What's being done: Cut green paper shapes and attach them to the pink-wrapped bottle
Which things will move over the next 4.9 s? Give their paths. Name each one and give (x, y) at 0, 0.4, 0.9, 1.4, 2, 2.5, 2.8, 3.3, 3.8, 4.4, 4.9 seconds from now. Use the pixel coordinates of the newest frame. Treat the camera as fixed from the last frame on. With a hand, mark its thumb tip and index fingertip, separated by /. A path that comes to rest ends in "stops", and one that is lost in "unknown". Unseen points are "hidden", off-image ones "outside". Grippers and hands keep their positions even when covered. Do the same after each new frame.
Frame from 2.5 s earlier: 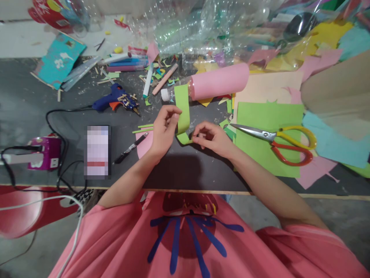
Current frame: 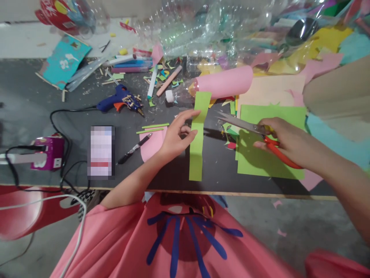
green paper strip: (198, 136) (201, 139) (203, 142) (203, 143) (203, 141) (204, 140) (204, 140) (203, 141) (200, 142) (196, 149) (192, 132)
small green paper piece: hidden hidden hidden hidden hidden hidden hidden hidden hidden (202, 114) (192, 105)
scissors with red and yellow handles: (261, 130) (242, 132) (245, 135) (246, 136) (244, 136) (244, 136) (244, 136) (245, 137) (254, 136) (268, 129) (270, 129)
left hand: (196, 132)/(199, 114) (197, 132)/(204, 116) (203, 139)/(205, 117) (205, 143)/(207, 119) (203, 142)/(208, 117) (201, 142)/(207, 118) (201, 142)/(207, 118) (202, 141)/(208, 119) (198, 138)/(206, 116) (195, 135)/(202, 118) (192, 127)/(192, 108)
right hand: (251, 142)/(254, 133) (240, 144)/(239, 130) (245, 148)/(241, 134) (245, 151)/(240, 135) (239, 149)/(237, 134) (239, 149)/(237, 135) (239, 149)/(237, 135) (243, 149)/(237, 135) (252, 141)/(251, 134) (251, 141)/(245, 130) (191, 149)/(186, 145)

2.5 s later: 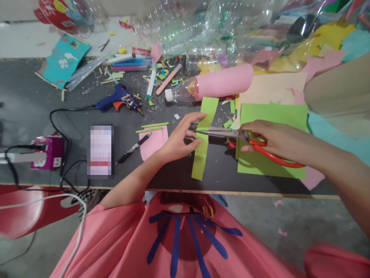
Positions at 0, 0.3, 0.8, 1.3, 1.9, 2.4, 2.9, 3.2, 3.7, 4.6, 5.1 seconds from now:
green paper strip: (203, 139) (203, 139) (203, 140) (200, 141) (195, 148) (191, 131) (194, 129) (198, 125) (204, 126) (203, 132) (202, 133)
small green paper piece: hidden hidden hidden hidden (201, 113) (191, 104) (194, 104) (184, 101) (194, 128) (192, 132) (192, 134)
scissors with red and yellow handles: (243, 134) (243, 134) (245, 135) (254, 134) (268, 127) (271, 128) stops
left hand: (201, 141)/(207, 117) (201, 141)/(207, 117) (201, 140)/(207, 117) (198, 137)/(205, 115) (195, 134)/(202, 117) (191, 126)/(191, 107) (195, 128)/(195, 112) (183, 114)/(185, 105) (191, 136)/(197, 131) (189, 141)/(194, 134) (191, 141)/(197, 131)
right hand: (239, 148)/(237, 133) (239, 147)/(236, 134) (242, 148)/(237, 134) (252, 139)/(250, 133) (250, 140)/(245, 129) (191, 148)/(185, 145) (195, 139)/(197, 141) (204, 129)/(201, 119) (207, 131)/(202, 133) (208, 137)/(198, 140) (206, 138)/(199, 141)

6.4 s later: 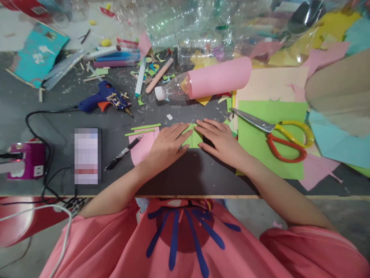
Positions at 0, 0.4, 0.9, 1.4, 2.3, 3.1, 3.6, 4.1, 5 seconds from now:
left hand: (186, 144)/(191, 132) (186, 145)/(191, 133) (187, 147)/(192, 134) (187, 147)/(192, 134) (186, 146)/(193, 134) (186, 150)/(194, 141) (186, 149)/(192, 148) (185, 150)/(189, 149) (192, 154)/(194, 147)
right hand: (199, 142)/(192, 129) (199, 142)/(192, 129) (200, 143)/(192, 130) (201, 144)/(195, 147) (197, 143)/(192, 136) (197, 143)/(190, 133) stops

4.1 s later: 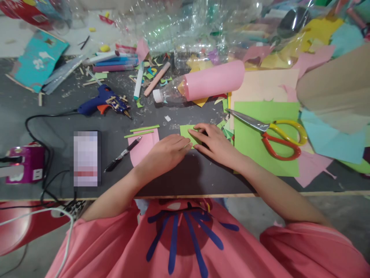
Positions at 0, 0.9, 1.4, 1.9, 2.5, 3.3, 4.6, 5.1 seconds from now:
black pen: (124, 154) (124, 154) (124, 154) (131, 114) (226, 127) (232, 121) (223, 128) (224, 127)
left hand: (183, 151)/(188, 150) (190, 155)/(193, 148) (181, 155)/(191, 145) unknown
right hand: (194, 144)/(187, 134) (196, 144)/(186, 135) (138, 139)/(139, 145) (147, 130)/(143, 126) (196, 121)/(193, 124) (200, 116)/(207, 125) (197, 125)/(206, 132) (196, 125)/(206, 132)

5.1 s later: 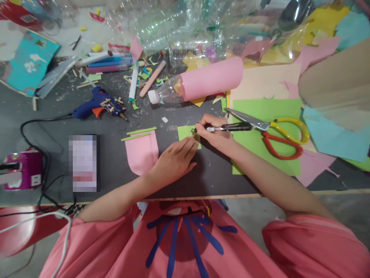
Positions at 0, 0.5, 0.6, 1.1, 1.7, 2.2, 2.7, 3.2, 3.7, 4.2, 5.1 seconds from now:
black pen: (222, 128) (223, 127) (221, 128) (219, 129) (228, 122) (229, 122) (231, 120) (231, 118) (232, 116) stops
right hand: (194, 127)/(204, 133) (194, 126)/(204, 132) (194, 127)/(203, 133) (193, 127)/(203, 133) (198, 122)/(209, 129) (199, 121)/(209, 129) (201, 121)/(211, 128) stops

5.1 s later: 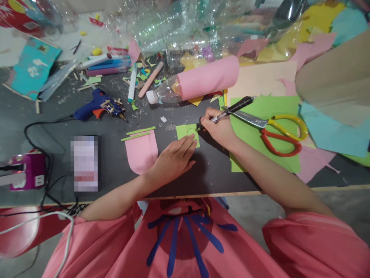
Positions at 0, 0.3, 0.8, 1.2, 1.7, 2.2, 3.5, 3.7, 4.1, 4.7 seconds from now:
black pen: (226, 113) (225, 113) (237, 111) (221, 117) (203, 121) (201, 122) (200, 122) (202, 120) (207, 117) (207, 116)
right hand: (201, 119)/(211, 126) (201, 120)/(211, 126) (206, 106)/(214, 118) (188, 116)/(201, 125) (178, 125)/(191, 130) (177, 126)/(189, 130) (177, 127)/(189, 130) (178, 124)/(191, 129) (183, 119)/(195, 125) (183, 119)/(196, 125)

